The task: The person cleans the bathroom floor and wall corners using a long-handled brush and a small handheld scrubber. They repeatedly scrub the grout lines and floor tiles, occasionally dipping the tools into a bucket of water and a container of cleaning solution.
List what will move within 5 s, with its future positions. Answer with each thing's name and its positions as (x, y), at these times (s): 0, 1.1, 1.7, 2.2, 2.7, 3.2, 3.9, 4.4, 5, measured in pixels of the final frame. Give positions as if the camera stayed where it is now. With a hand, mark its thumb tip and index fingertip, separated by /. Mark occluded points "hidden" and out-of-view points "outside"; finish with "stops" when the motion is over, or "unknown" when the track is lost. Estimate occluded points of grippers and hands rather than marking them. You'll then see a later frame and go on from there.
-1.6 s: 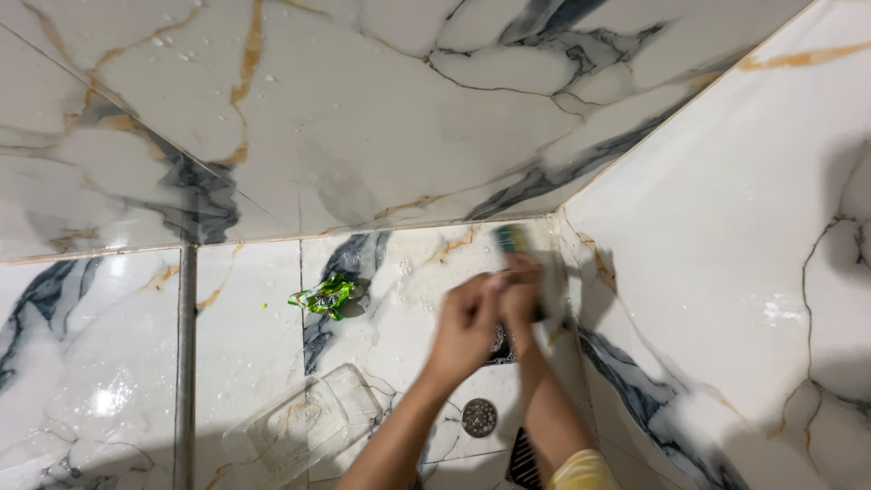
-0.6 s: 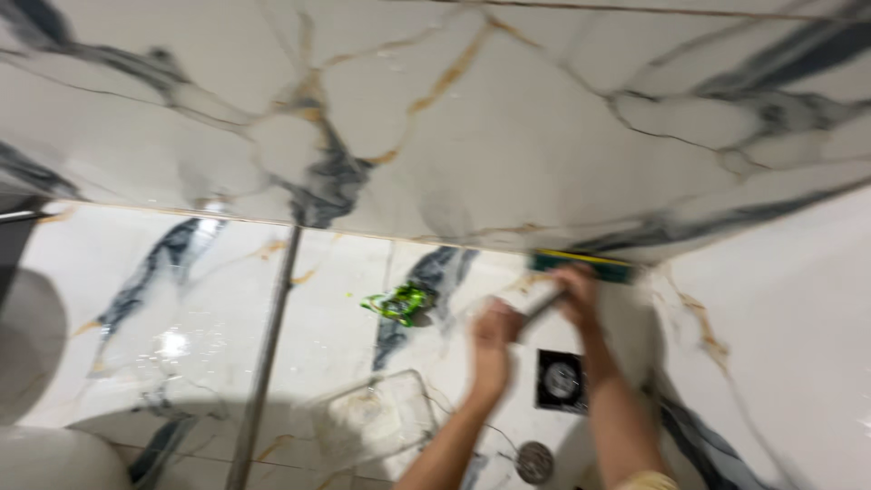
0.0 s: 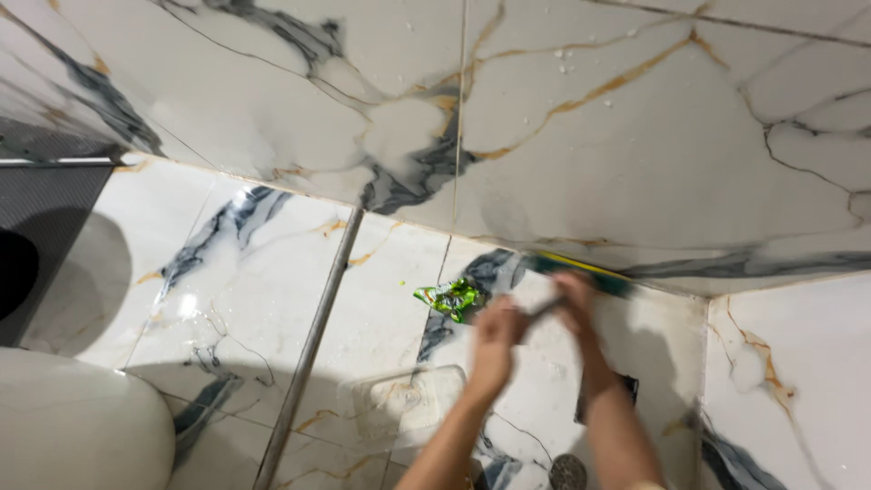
long-handled green and yellow floor brush: (555, 302) (429, 258) (655, 330) (642, 326) (630, 324) (675, 352) (744, 390) (750, 400) (727, 475)
left hand: (506, 305)/(516, 323) (381, 294)/(393, 323) (631, 346)/(637, 376) (623, 356)/(626, 392) (613, 390)/(615, 420) (640, 359)/(640, 395) (687, 359)/(677, 399) (730, 391)/(704, 425) (731, 413)/(705, 444)
right hand: (549, 282)/(552, 281) (430, 238)/(442, 248) (642, 290)/(651, 307) (632, 304)/(622, 308) (599, 288)/(611, 304) (666, 314)/(676, 330) (739, 366)/(732, 375) (752, 375)/(742, 387) (737, 442)/(729, 444)

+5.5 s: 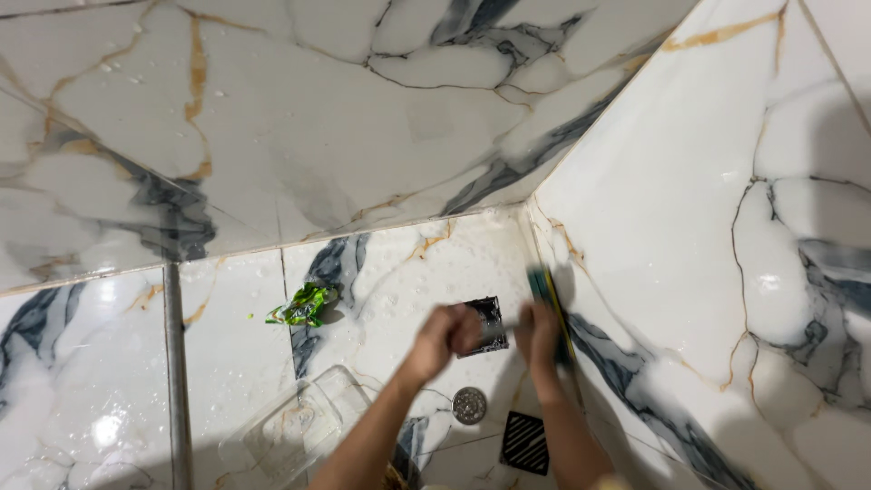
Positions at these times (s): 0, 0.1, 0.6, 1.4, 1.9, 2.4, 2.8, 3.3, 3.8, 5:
long-handled green and yellow floor brush: (517, 327) (520, 357) (427, 287) (386, 311) (372, 336) (356, 330) (348, 337) stops
small wooden scrub brush: (384, 487) (384, 487) (384, 487) (384, 487) (384, 487) (338, 477) (238, 489) (455, 313) (485, 228) (467, 222)
left hand: (459, 302)/(454, 340) (472, 316)/(468, 350) (381, 273)/(389, 308) (321, 304)/(332, 345) (273, 416)/(268, 414) (243, 415)/(244, 406) (225, 409)/(227, 382) (233, 301)/(217, 271) (246, 209)/(153, 170) (426, 352)/(421, 325)
right hand: (526, 300)/(526, 311) (538, 321)/(531, 336) (433, 263)/(433, 267) (378, 309)/(389, 297) outside/(416, 462) (360, 480)/(351, 448) (284, 464)/(252, 465) (476, 306)/(471, 297) (483, 231)/(513, 210) (454, 236)/(500, 219)

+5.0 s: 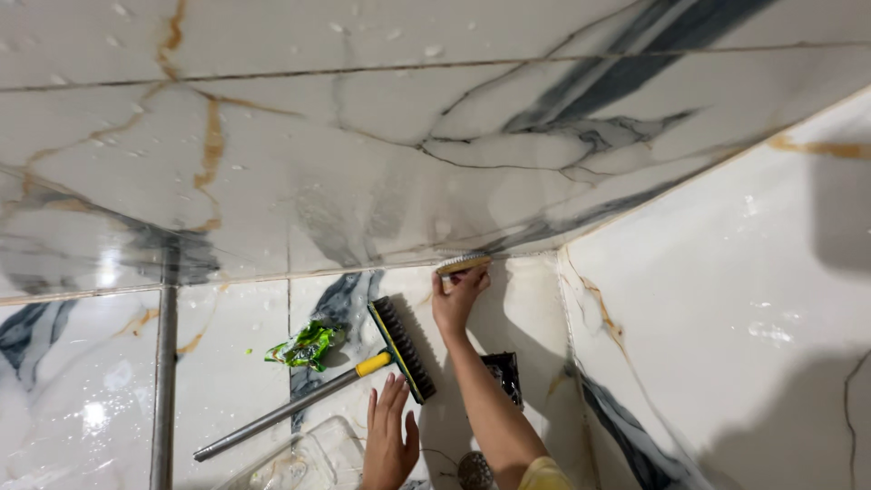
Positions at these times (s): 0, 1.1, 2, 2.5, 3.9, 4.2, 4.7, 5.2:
small wooden scrub brush: (463, 265) (504, 262) (375, 277) (354, 273) (528, 262) (531, 269) (565, 278) (560, 342)
left hand: (406, 416)/(402, 388) (296, 412)/(298, 382) (315, 404)/(296, 375) (313, 398)/(299, 368) (326, 406)/(301, 372) (324, 406)/(300, 373) (314, 396)/(298, 372) (319, 396)/(300, 370)
right hand: (447, 273)/(499, 261) (479, 260)/(531, 253) (356, 285)/(400, 267) (341, 283)/(390, 268) (530, 248)/(543, 245) (521, 270)/(540, 250) (581, 280)/(569, 256) (551, 335)/(554, 333)

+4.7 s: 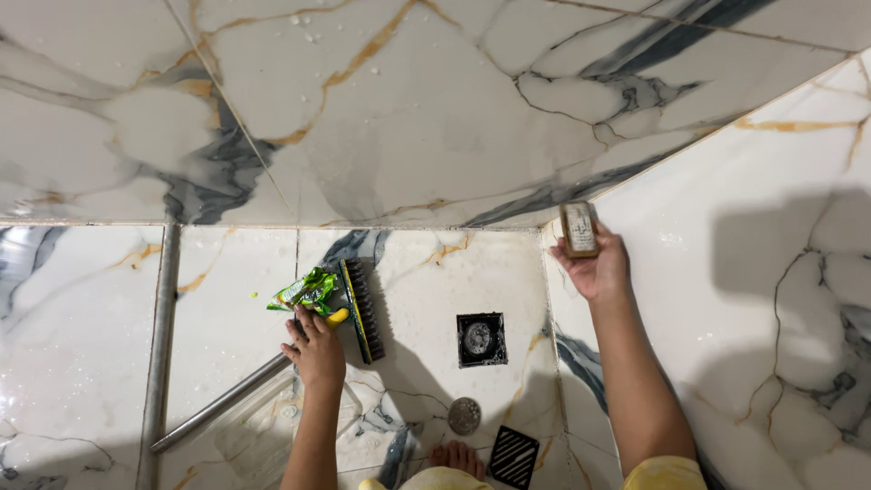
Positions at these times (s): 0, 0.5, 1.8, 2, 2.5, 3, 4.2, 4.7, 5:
small wooden scrub brush: (578, 229) (557, 293) (564, 285) (562, 295) (567, 320) (557, 253) (551, 232) (559, 270) (550, 256)
right hand: (592, 231)/(581, 211) (551, 287)/(552, 287) (558, 296)/(560, 294) (559, 295)/(560, 289) (566, 331)/(570, 326) (555, 271)/(554, 263) (549, 233)/(554, 231) (550, 258)/(554, 255) (547, 254)/(550, 251)

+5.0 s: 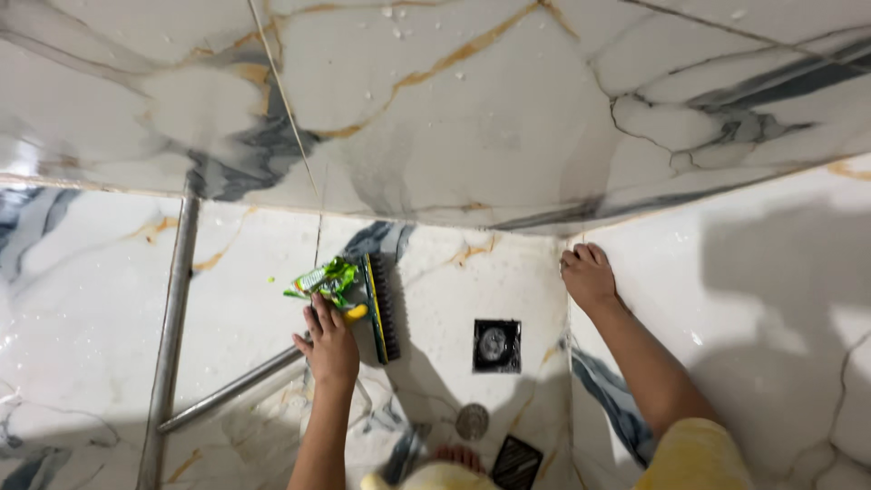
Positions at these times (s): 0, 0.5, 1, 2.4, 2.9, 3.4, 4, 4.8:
small wooden scrub brush: (574, 265) (578, 260) (576, 328) (429, 293) stops
crumpled green detergent packet: (325, 279) (325, 279) (325, 279) (291, 312) (282, 327) (272, 320) (310, 360) (303, 296)
clear plastic container: (299, 407) (299, 407) (299, 407) (299, 407) (299, 407) (299, 407) (291, 386) (263, 306)
left hand: (342, 321)/(328, 291) (342, 317)/(329, 288) (347, 317)/(334, 288) (274, 371)/(239, 334) (283, 355)/(259, 312) (265, 338)/(252, 324) (202, 409)/(201, 415) (187, 350)/(190, 356)
right hand: (568, 261)/(570, 258) (569, 258)/(570, 245) (573, 321)/(574, 312) (306, 313)/(295, 289) (286, 334)/(275, 300) (271, 359)/(270, 312) (336, 338)/(310, 337) (294, 319)/(288, 312)

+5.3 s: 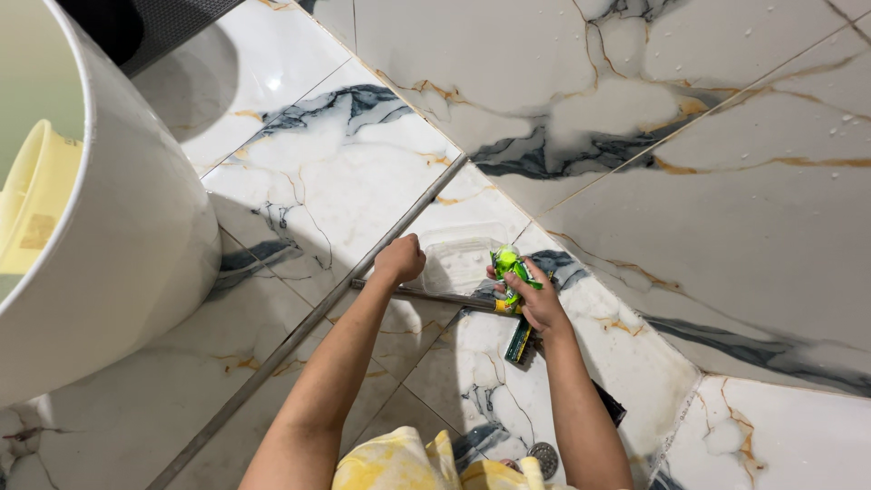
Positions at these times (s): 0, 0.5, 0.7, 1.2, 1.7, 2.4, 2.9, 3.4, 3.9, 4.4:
crumpled green detergent packet: (512, 274) (493, 268) (491, 262) (496, 272) (503, 252) (525, 255) (483, 256) (498, 260) (506, 246) hidden
clear plastic container: (467, 265) (466, 266) (469, 267) (458, 267) (460, 264) (459, 260) (458, 263) (470, 266) (451, 257) (463, 245)
left hand: (419, 253)/(414, 253) (422, 250)/(406, 228) (438, 250)/(424, 223) (422, 239)/(406, 212) (418, 239)/(405, 216) (418, 253)/(400, 245) (428, 256)/(417, 252) (436, 265)/(428, 246) (411, 246)/(403, 236) (409, 247)/(403, 244)
right hand: (507, 273)/(503, 257) (494, 267)/(492, 255) (492, 263)/(495, 248) (506, 261)/(496, 242) (514, 258)/(503, 253) (498, 260)/(497, 232) (479, 261)/(481, 235) (472, 270)/(504, 235) (507, 226)/(514, 231) (516, 245)/(522, 222)

